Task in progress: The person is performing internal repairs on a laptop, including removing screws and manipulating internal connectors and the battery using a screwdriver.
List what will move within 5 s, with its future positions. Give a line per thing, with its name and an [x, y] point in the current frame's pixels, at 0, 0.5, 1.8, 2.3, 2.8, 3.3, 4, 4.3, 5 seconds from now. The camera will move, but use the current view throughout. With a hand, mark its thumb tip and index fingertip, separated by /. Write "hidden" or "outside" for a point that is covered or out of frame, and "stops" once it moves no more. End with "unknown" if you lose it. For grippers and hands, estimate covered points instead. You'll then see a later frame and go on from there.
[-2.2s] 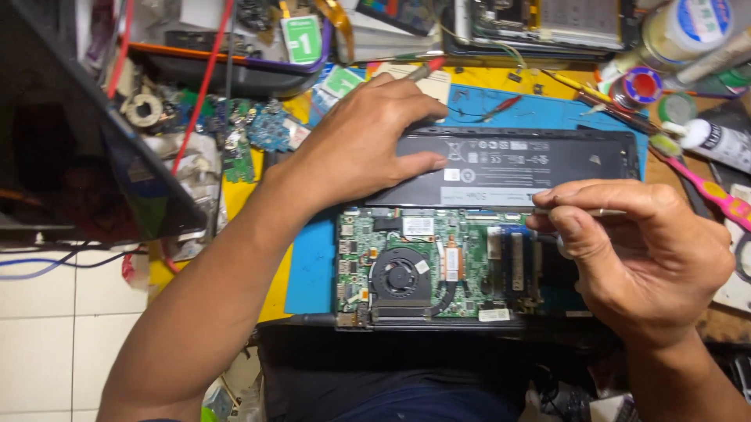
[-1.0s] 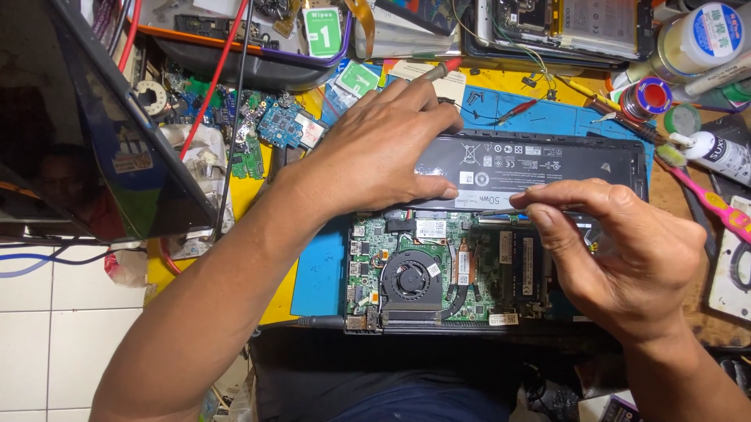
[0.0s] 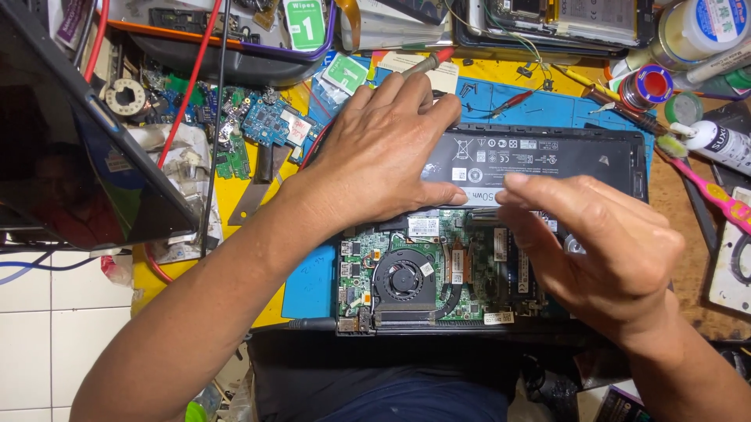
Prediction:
thin silver screwdriver: [495, 209] [506, 209] [630, 242] [548, 215] [518, 214] [502, 212] [517, 212] [511, 212] [524, 209]
left hand: [459, 203]/[445, 125] [457, 203]/[445, 125] [465, 208]/[465, 127] [442, 210]/[459, 132] [459, 203]/[468, 132] [460, 205]/[466, 132] [459, 205]/[466, 134] [461, 206]/[466, 134] [459, 213]/[468, 133]
right hand: [504, 205]/[519, 179] [504, 216]/[506, 181] [635, 233]/[677, 209] [535, 212]/[561, 187] [519, 215]/[528, 195] [508, 202]/[520, 177] [523, 215]/[515, 173] [508, 209]/[520, 195] [521, 206]/[543, 196]

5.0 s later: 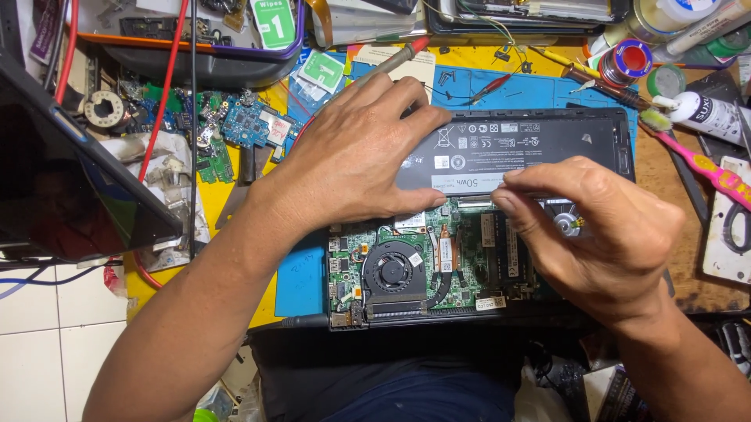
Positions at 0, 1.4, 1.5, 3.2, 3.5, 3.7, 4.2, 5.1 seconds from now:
thin silver screwdriver: [499, 192] [494, 197] [491, 196] [668, 202] [539, 137] hidden hidden [384, 340]
left hand: [441, 202]/[443, 121] [440, 200]/[449, 125] [442, 199]/[448, 124] [478, 171]/[485, 133] [476, 182]/[476, 164] [470, 177]/[466, 175] [461, 165]/[450, 165] [463, 160]/[436, 155]
right hand: [496, 189]/[516, 178] [488, 205]/[492, 167] [486, 203]/[503, 164] [702, 195]/outside [601, 121]/[591, 104] unknown

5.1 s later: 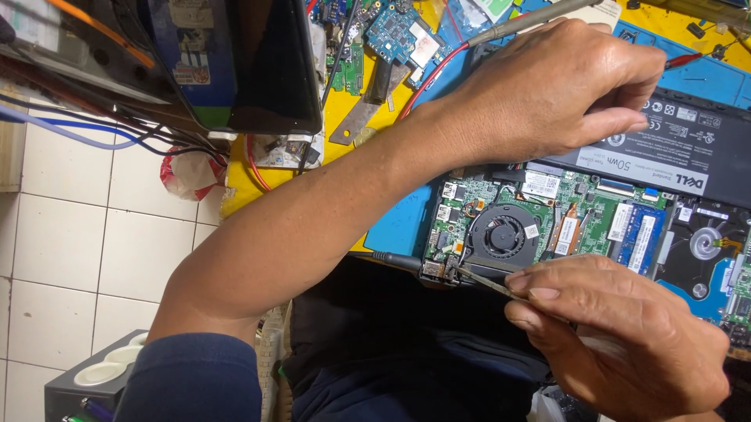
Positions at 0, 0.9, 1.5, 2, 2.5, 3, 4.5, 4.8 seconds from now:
thin silver screwdriver: [507, 292] [468, 281] [466, 280] [476, 277] [475, 271] [481, 282] [591, 258] [710, 223]
left hand: [640, 125]/[616, 110] [638, 127]/[613, 111] [633, 125]/[610, 111] [635, 122]/[608, 115] [633, 124]/[607, 113] [635, 124]/[609, 115] [654, 108]/[614, 108] [679, 102]/[628, 117]
right hand: [508, 306]/[537, 289] [529, 331]/[483, 313] [494, 322]/[474, 298] [480, 303]/[493, 283] [522, 284]/[508, 272] [489, 304]/[512, 282] [645, 251]/[716, 231] outside

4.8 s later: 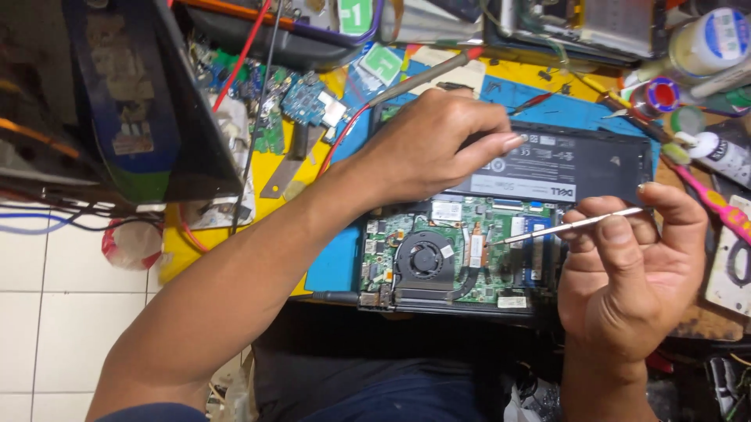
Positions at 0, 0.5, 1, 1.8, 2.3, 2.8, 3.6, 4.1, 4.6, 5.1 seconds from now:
thin silver screwdriver: [573, 225] [468, 276] [448, 280] [447, 279] [446, 280] [445, 285] hidden hidden hidden hidden
left hand: [517, 139]/[493, 152] [511, 142]/[490, 143] [507, 142]/[481, 149] [510, 143]/[480, 150] [509, 142]/[478, 149] [510, 142]/[478, 149] [496, 118]/[473, 126] [501, 124]/[476, 129] [494, 110]/[461, 125] [492, 69]/[464, 101]
right hand: [611, 218]/[649, 195] [494, 279]/[524, 257] [478, 280]/[505, 259] [476, 276]/[507, 255] [477, 276]/[504, 259] [476, 286]/[501, 265] [427, 359]/[388, 319] [436, 342]/[403, 307] [434, 338]/[403, 310] [432, 335]/[405, 315]

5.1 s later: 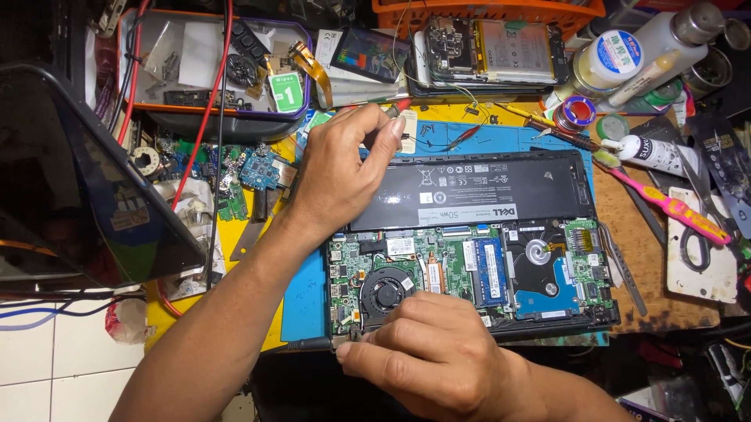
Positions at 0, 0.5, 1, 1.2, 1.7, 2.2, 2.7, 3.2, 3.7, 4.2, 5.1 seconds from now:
thin silver screwdriver: hidden hidden hidden [494, 216] [476, 203] [468, 202] [475, 201] [389, 326] [362, 327] [356, 329] [348, 331]
left hand: [399, 121]/[387, 148] [406, 130]/[385, 158] [421, 137]/[429, 164] [429, 149]/[438, 181] [435, 155]/[442, 191] [434, 156]/[448, 184] [434, 154]/[454, 192] [373, 139]/[405, 164] [391, 151]/[398, 167] [391, 150]/[394, 170] [392, 150]/[393, 172]
right hand: [363, 364]/[343, 349] [377, 372]/[350, 359] [433, 337]/[430, 324] [526, 242]/[559, 243] [510, 229]/[530, 232] [502, 230]/[518, 235] [515, 225]/[539, 233] [405, 324]/[405, 288] [375, 325]/[374, 304] [371, 330]/[367, 308] [361, 334]/[360, 317]

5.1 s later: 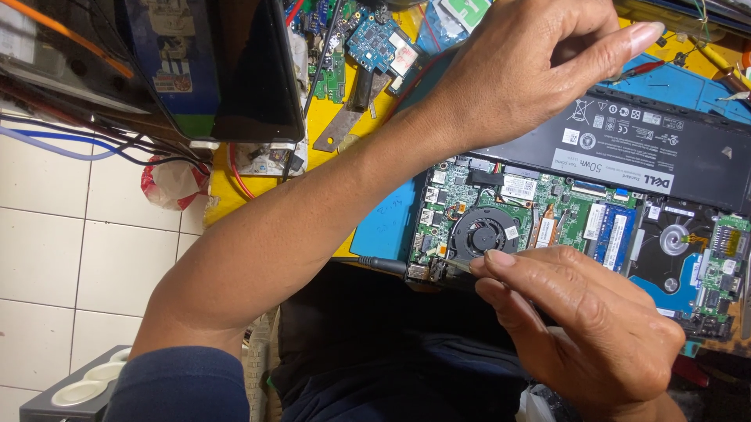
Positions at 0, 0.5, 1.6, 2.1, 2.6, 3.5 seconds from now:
thin silver screwdriver: [469, 270] [460, 271] [460, 271] [466, 273] [469, 277] [459, 281]
right hand: [483, 277]/[495, 258] [465, 291]/[482, 272] [471, 276]/[488, 256] [464, 281]/[486, 260] [483, 287]/[480, 259] [482, 296]/[469, 263]

